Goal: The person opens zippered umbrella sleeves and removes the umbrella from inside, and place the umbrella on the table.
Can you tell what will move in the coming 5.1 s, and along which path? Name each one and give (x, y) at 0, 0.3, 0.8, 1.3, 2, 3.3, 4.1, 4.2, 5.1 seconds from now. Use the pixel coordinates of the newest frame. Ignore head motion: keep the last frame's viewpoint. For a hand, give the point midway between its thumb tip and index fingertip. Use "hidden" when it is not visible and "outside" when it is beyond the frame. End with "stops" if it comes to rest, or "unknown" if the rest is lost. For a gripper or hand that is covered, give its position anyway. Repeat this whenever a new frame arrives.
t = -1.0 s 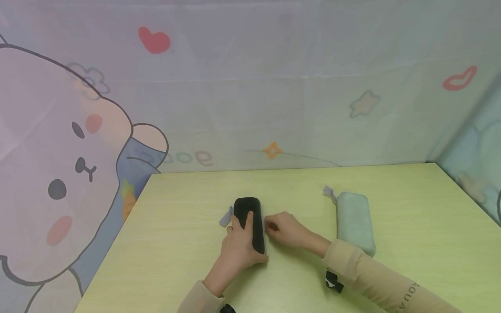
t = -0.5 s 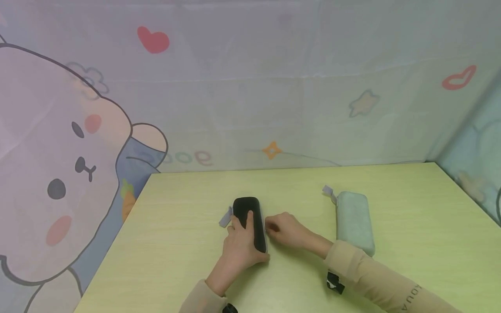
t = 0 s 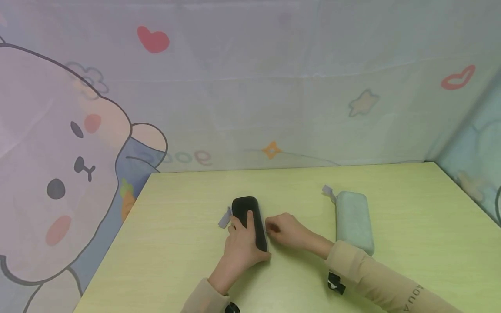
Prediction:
left hand: (258, 227) (258, 227) (258, 227) (261, 229) (244, 224) (251, 222) stops

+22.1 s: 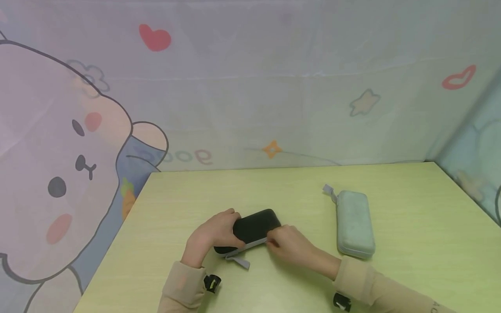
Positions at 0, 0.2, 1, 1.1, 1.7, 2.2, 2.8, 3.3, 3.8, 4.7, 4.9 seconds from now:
right hand: (267, 240) (266, 241) (264, 242) (264, 242) (262, 243) (260, 244) (256, 245) (254, 246) (252, 248) (249, 250) (248, 251)

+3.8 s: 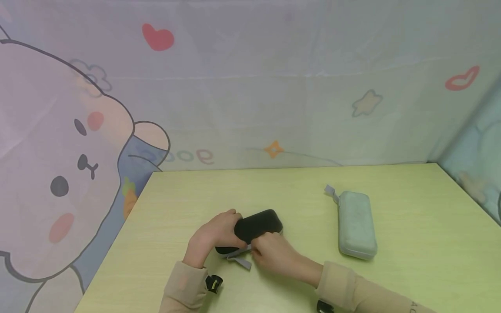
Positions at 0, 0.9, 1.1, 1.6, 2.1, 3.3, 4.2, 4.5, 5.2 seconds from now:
right hand: (253, 248) (251, 251) (250, 251) (248, 253) (246, 254) (248, 254) (256, 241) (258, 237) (268, 221)

